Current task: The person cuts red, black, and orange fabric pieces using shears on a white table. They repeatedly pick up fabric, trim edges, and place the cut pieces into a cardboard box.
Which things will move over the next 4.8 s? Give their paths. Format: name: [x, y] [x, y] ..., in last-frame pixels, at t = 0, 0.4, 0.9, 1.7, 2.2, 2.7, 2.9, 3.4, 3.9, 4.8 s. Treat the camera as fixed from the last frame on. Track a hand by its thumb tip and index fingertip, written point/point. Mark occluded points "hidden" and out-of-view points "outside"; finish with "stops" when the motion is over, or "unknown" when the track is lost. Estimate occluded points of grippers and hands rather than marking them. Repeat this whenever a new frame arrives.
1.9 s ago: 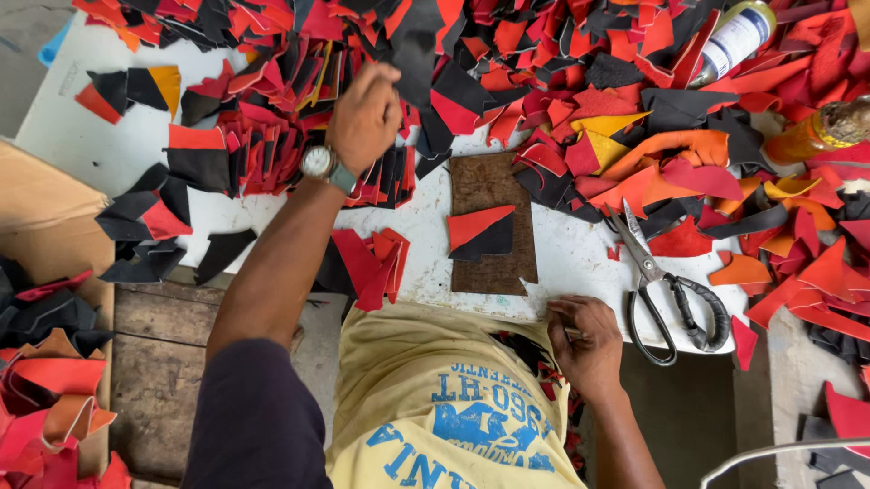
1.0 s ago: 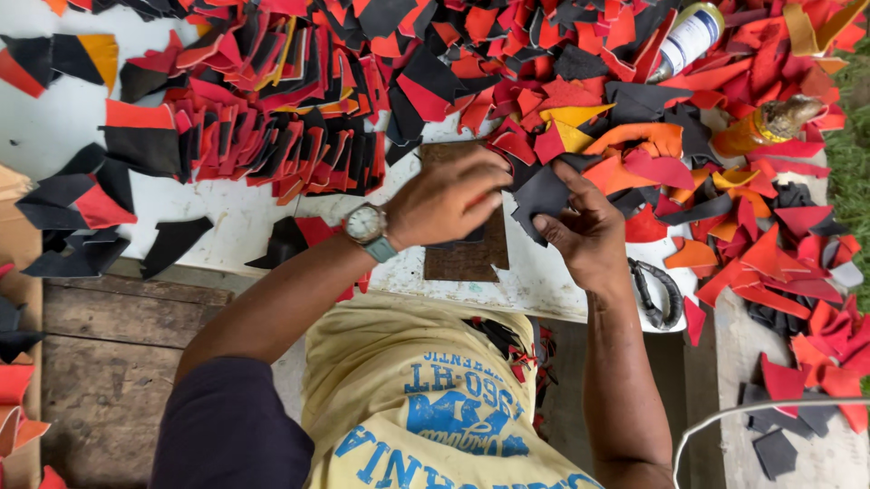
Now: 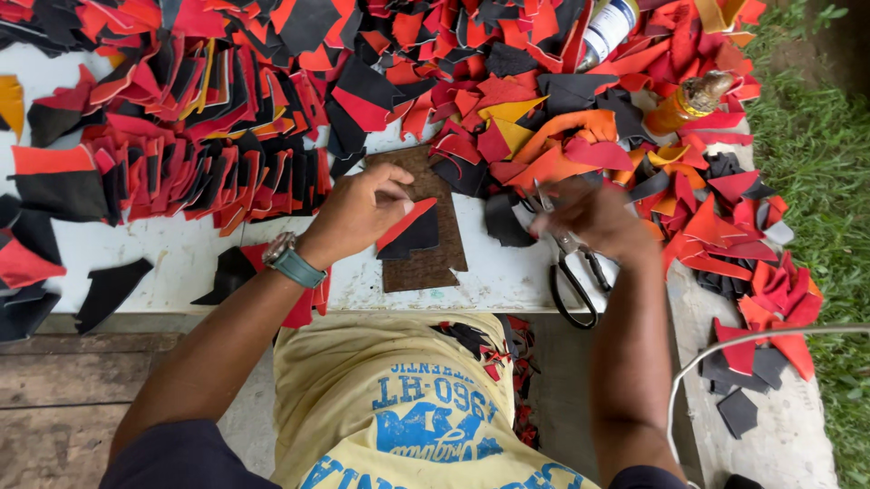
large black leather scrap: [574, 91] [565, 93] [627, 73] [611, 99] stops
dark gray leather scrap: [461, 174] [456, 172] [467, 155] [481, 131] [473, 139] [469, 140] stops
bright red leather scrap: [587, 212] [587, 212] [587, 212] [587, 212] [586, 213] [564, 190] [488, 212] [440, 221] [432, 202] [461, 182]
left hand: [408, 205]/[407, 180] [438, 185]/[424, 166] [454, 157]/[445, 143] [462, 124]/[459, 119] [454, 132]/[450, 127] [504, 162]/[494, 146] [485, 194]/[480, 184] [433, 191]/[435, 193] [430, 176]/[424, 177] [449, 180]/[448, 161]
right hand: [540, 224]/[540, 190] [575, 93]/[589, 64] [646, 76]/[649, 74] [614, 159]/[620, 136] [593, 230]/[589, 200] [580, 193]/[578, 187] [501, 216]/[501, 205] [438, 234]/[446, 216] [432, 241]/[418, 211] [481, 262]/[472, 225]

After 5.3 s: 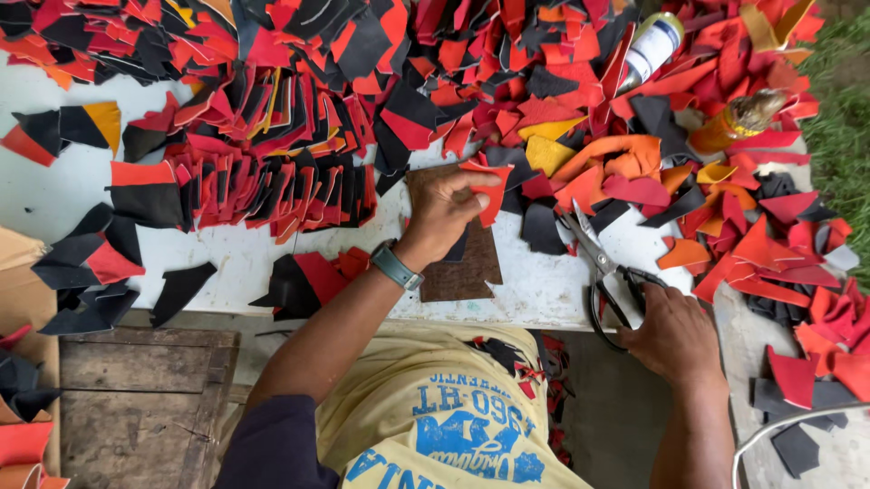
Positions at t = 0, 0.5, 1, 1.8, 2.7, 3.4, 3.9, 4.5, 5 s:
metal shears with black handles: [604, 265] [635, 279] [545, 263] [535, 270] [541, 259] [537, 261] [613, 257] [588, 261] [588, 261]
bright red leather scrap: [488, 186] [518, 172] [543, 161] [532, 168] [529, 189] [525, 187] [510, 186] [503, 230] [484, 246]
left hand: [488, 198]/[500, 179] [522, 182]/[528, 162] [548, 181]/[550, 148] [537, 186]/[541, 150] [534, 198]/[537, 177] [529, 198]/[529, 175] [491, 198]/[515, 188] [483, 228]/[511, 216] [478, 211]/[495, 188]
right hand: [619, 327]/[647, 289] [570, 318]/[582, 309] [515, 283]/[520, 295] [505, 285]/[510, 299] [510, 280]/[515, 289] [504, 275]/[511, 295] [604, 286]/[630, 264] [600, 244]/[612, 228] [498, 262]/[492, 248]

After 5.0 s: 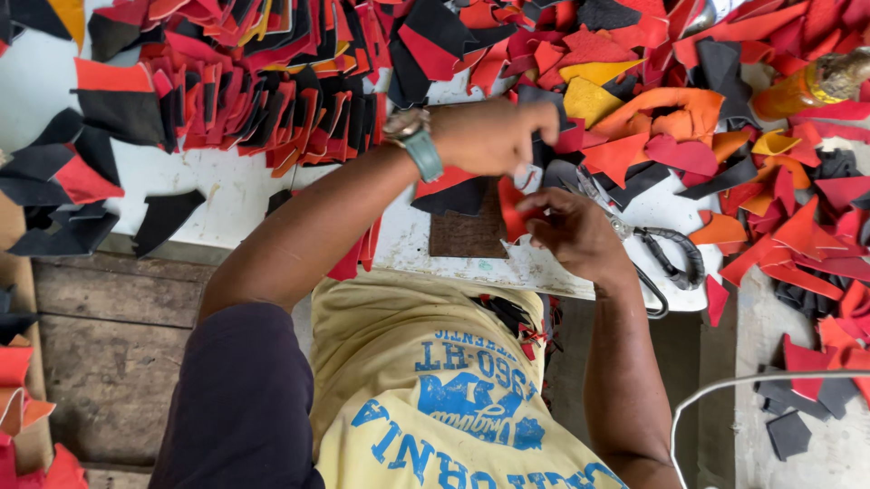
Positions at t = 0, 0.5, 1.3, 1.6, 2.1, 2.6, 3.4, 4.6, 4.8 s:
bright red leather scrap: [514, 208] [513, 202] [525, 213] [508, 215] [491, 222] [485, 210] [492, 206] [490, 168] [491, 166]
red and black leather patch: [453, 190] [441, 190] [433, 196] [446, 190] [436, 192] [426, 191] [433, 192] [453, 133] [457, 141]
left hand: [514, 167]/[539, 140] [408, 179]/[413, 149] [412, 174]/[405, 145] [452, 210]/[463, 205] [439, 212]/[451, 211] [439, 212]/[445, 213] [470, 227]/[452, 209] [454, 183]/[471, 178] [454, 172]/[471, 146]
right hand: [530, 229]/[525, 212] [521, 220]/[518, 185] [536, 207]/[531, 196] [521, 206]/[519, 197] [502, 218]/[492, 207] [495, 197]/[488, 192] [489, 214]/[492, 198] [480, 191]/[491, 155] [480, 188]/[493, 156]

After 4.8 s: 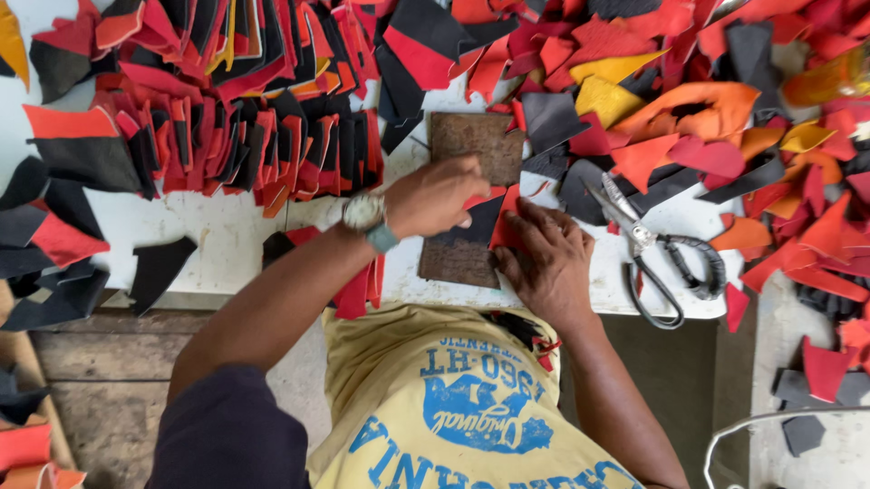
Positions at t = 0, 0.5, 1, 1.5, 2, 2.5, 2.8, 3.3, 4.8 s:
red and black leather patch: [472, 215] [464, 209] [462, 207] [473, 205] [470, 195] stops
left hand: [465, 226]/[483, 195] [466, 206]/[478, 183] [465, 205]/[477, 182] [466, 195]/[501, 194] [475, 229]/[483, 216] [472, 230]/[494, 221] [477, 234]/[493, 225] [466, 231]/[485, 229] [460, 220]/[483, 228]
right hand: [499, 253]/[511, 216] [498, 244]/[506, 221] [509, 252]/[503, 216] [504, 237]/[508, 214] [520, 266]/[522, 233] [522, 260]/[524, 225] [523, 261]/[526, 229] [532, 259]/[530, 232] [519, 239]/[516, 216]

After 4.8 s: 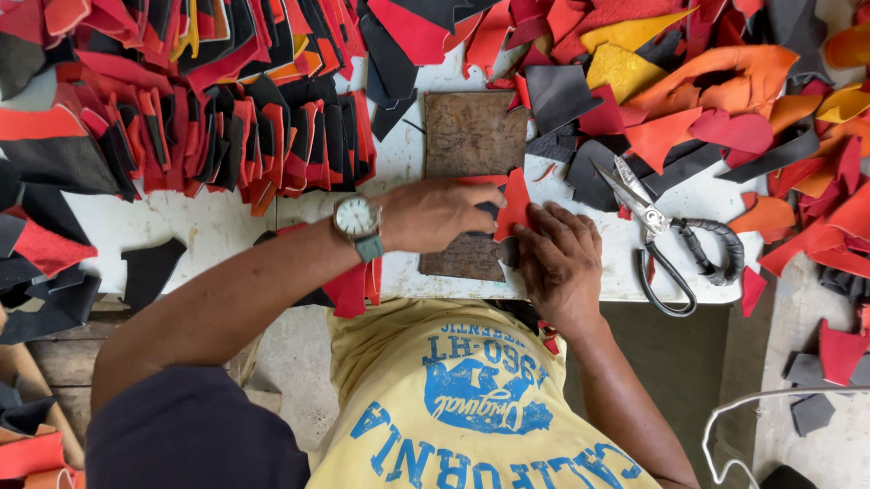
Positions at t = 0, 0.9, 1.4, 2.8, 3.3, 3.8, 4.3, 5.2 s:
bright red leather scrap: [514, 205] [515, 195] [513, 190] [737, 189] [727, 196] [720, 193] [713, 190] [713, 190]
red and black leather patch: [472, 194] [464, 197] [462, 198] [477, 233] [482, 231] [470, 236] stops
crimson leather scrap: [731, 130] [731, 130] [731, 130] [731, 130] [731, 130] [725, 134] [738, 124] [556, 210]
left hand: [458, 226]/[484, 233] [473, 246]/[485, 222] [466, 250]/[483, 231] [465, 300]/[459, 267] [492, 309]/[486, 272] [445, 321]/[441, 290] [443, 318]/[438, 283] [422, 289]/[424, 235]
right hand: [522, 247]/[519, 225] [502, 243]/[509, 212] [500, 243]/[501, 218] [774, 283]/[758, 261] [767, 296]/[757, 281] [751, 248]/[788, 217] [776, 193]/[808, 177] [586, 271]/[595, 255]

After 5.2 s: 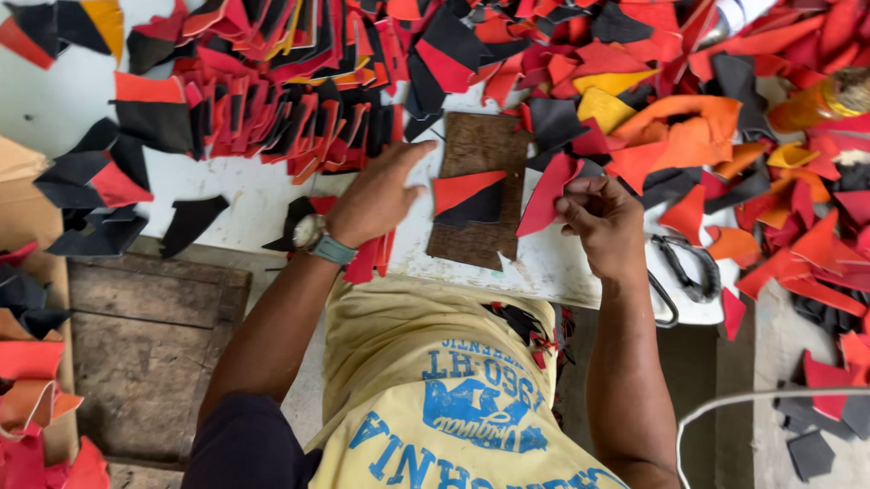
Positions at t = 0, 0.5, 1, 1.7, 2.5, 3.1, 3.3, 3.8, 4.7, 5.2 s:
red and black leather patch: [469, 197] [477, 179] [477, 173] [478, 170] [482, 168] stops
crimson leather scrap: [546, 194] [513, 191] [528, 142] [503, 142] [509, 144] [506, 144] [504, 154] [507, 157] [507, 152] [506, 145]
left hand: [429, 190]/[437, 140] [462, 196]/[475, 176] [459, 183]/[471, 165] [461, 179]/[478, 152] [468, 177]/[492, 143] [464, 169]/[488, 142] [463, 167]/[487, 141] [468, 168]/[496, 145] stops
right hand: [563, 204]/[571, 192] [522, 183]/[529, 176] [533, 137]/[541, 136] [501, 182]/[524, 143] [515, 155]/[525, 132] [512, 134]/[521, 111] [511, 145]/[519, 123] [520, 129]/[521, 123] [500, 192]/[507, 164] [501, 190]/[501, 163]

